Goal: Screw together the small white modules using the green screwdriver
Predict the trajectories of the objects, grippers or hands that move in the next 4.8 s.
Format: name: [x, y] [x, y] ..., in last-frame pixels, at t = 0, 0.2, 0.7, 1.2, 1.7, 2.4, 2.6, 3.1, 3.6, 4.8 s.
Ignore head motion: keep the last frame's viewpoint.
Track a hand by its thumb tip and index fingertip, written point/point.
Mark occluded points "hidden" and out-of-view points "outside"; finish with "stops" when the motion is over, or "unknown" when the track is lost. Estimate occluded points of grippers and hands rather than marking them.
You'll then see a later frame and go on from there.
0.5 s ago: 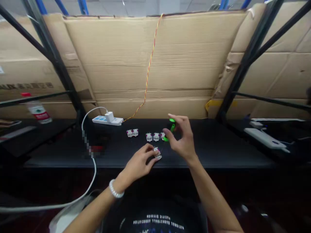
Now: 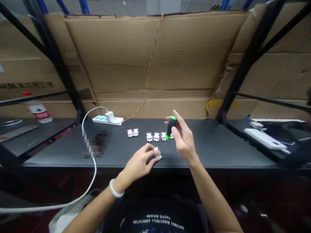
green and black screwdriver: [169, 131] [169, 131] [170, 131] [170, 131] [169, 131] [170, 130] [172, 130] [179, 127] [181, 126] [172, 128]
small white module: [158, 153] [158, 153] [158, 153] [158, 153] [158, 153] [158, 153] [158, 153] [157, 151] hidden [151, 153]
left hand: [158, 158]/[161, 155] [158, 158]/[161, 155] [157, 158]/[161, 155] [157, 158]/[161, 155] [157, 158]/[160, 155] [158, 158]/[161, 155] [157, 158]/[160, 154] [155, 153]/[159, 158] [152, 152]/[153, 156] [148, 156]/[155, 151]
right hand: [171, 127]/[171, 111] [167, 128]/[170, 113] [173, 127]/[173, 110] [172, 127]/[172, 110] [167, 130]/[169, 113] [171, 128]/[174, 111] [173, 127]/[175, 110] [180, 124]/[184, 107] [181, 123]/[185, 106] [170, 127]/[175, 112]

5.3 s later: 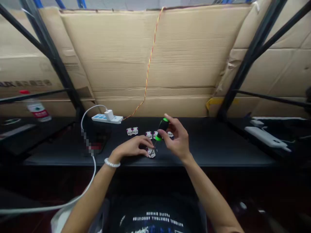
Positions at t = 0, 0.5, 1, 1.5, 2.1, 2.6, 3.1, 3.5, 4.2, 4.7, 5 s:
right hand: [159, 131]/[163, 116] [159, 133]/[161, 117] [158, 132]/[161, 122] [158, 132]/[159, 120] [162, 132]/[160, 118] [162, 132]/[159, 117] stops

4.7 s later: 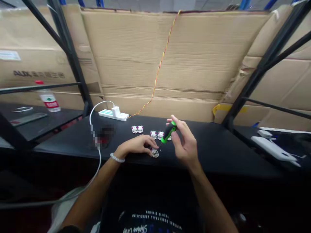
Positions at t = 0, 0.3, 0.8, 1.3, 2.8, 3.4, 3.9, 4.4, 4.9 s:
green and black screwdriver: [167, 135] [167, 134] [166, 134] [167, 136] [168, 135] [168, 133] [171, 132] [179, 128] [182, 127]
right hand: [171, 133]/[169, 117] [171, 132]/[170, 116] [169, 133]/[169, 117] [167, 134]/[169, 120] [167, 133]/[169, 118] [169, 133]/[171, 114] [169, 131]/[174, 115] [176, 127]/[184, 113] [178, 125]/[187, 112]

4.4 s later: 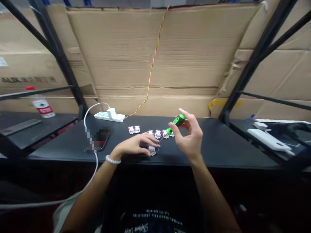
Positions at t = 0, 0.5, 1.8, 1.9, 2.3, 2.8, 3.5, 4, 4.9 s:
green and black screwdriver: [173, 126] [176, 125] [186, 121] [186, 122] [187, 121] [191, 120] [196, 119] [197, 120] [204, 118]
small white module: [152, 151] [152, 150] [158, 153] [158, 153] [162, 152] [166, 147] hidden hidden [171, 142]
left hand: [153, 156]/[159, 148] [154, 155]/[160, 148] [158, 156]/[167, 154] [158, 157]/[167, 155] [165, 157]/[166, 156] [169, 150]/[169, 151] [172, 146]/[172, 146] [177, 146]/[176, 146] [136, 134]/[140, 128]
right hand: [171, 125]/[177, 110] [173, 123]/[181, 109] [182, 120]/[190, 107] [182, 120]/[191, 106] [183, 119]/[191, 106] [188, 118]/[196, 105] [192, 118]/[202, 104] [193, 119]/[203, 104] [199, 117]/[216, 104]

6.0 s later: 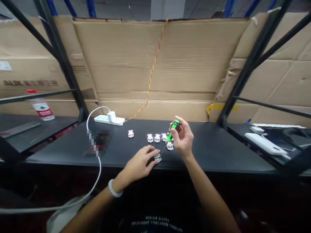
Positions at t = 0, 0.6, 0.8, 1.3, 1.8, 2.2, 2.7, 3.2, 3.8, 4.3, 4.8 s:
right hand: [171, 129]/[175, 118] [172, 132]/[174, 119] [170, 132]/[171, 119] [168, 131]/[170, 122] [168, 132]/[169, 123] [170, 130]/[168, 121] [171, 130]/[167, 119] [176, 130]/[170, 120] [173, 134]/[171, 122] stops

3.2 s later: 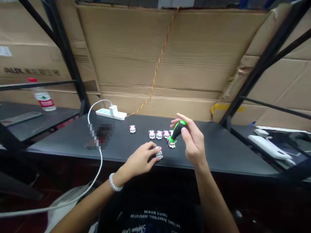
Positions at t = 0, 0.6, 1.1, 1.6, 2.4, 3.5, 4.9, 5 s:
right hand: [181, 128]/[175, 117] [178, 131]/[176, 120] [177, 129]/[176, 117] [173, 130]/[177, 119] [173, 130]/[175, 117] [176, 130]/[177, 113] [182, 132]/[185, 117] [179, 132]/[185, 117]

